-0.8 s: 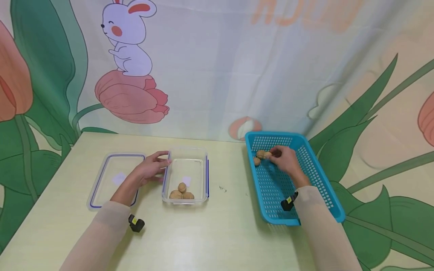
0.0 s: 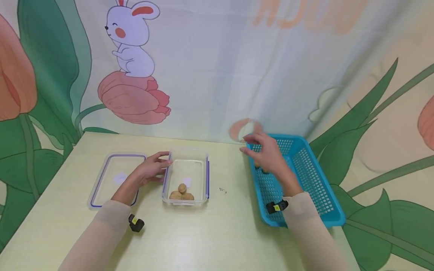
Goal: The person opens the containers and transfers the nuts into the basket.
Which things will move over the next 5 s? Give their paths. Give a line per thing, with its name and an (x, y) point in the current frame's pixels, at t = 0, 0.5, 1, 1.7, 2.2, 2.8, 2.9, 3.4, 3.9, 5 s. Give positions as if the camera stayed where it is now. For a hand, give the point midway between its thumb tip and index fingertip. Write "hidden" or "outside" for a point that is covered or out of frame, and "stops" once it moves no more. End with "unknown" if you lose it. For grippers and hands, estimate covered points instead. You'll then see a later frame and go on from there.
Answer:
walnut: (182, 188) (182, 188) (182, 188) (182, 188) (183, 187) (190, 171) (195, 165) (232, 145) (260, 144) (262, 165)
right hand: (241, 144) (198, 156) (183, 171) (184, 180) (184, 182) (192, 168) (196, 163) (231, 145) (256, 144) (261, 158)

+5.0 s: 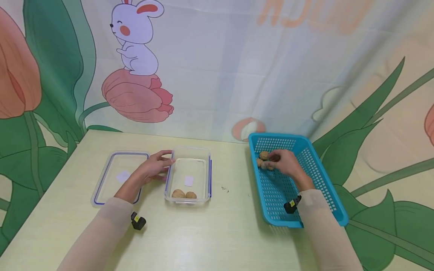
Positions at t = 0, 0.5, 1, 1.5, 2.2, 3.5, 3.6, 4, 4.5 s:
walnut: (178, 194) (178, 194) (178, 194) (178, 194) (178, 193) (214, 155) (222, 150) (250, 144) (265, 145)
right hand: (263, 158) (245, 146) (204, 155) (182, 173) (180, 188) (214, 154) (220, 150) (247, 143) (262, 144)

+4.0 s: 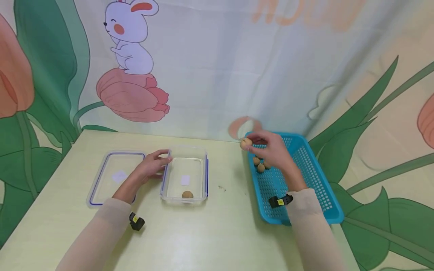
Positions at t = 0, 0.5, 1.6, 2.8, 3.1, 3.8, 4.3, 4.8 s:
walnut: (246, 143) (262, 144) (265, 161) stops
right hand: (244, 142) (259, 142) (261, 143) (193, 165) (186, 177) (186, 188) (187, 190) (187, 183)

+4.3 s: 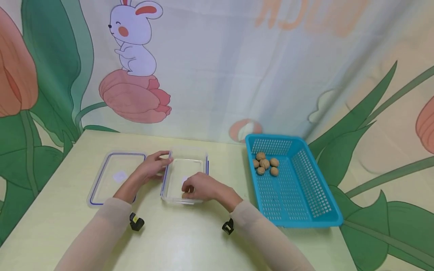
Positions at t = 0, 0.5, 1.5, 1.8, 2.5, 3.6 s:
walnut: (187, 193) (186, 191) (234, 150) (251, 145) (272, 152) (269, 173)
right hand: (187, 190) (187, 184) (233, 149) (250, 144) (270, 149) (270, 154)

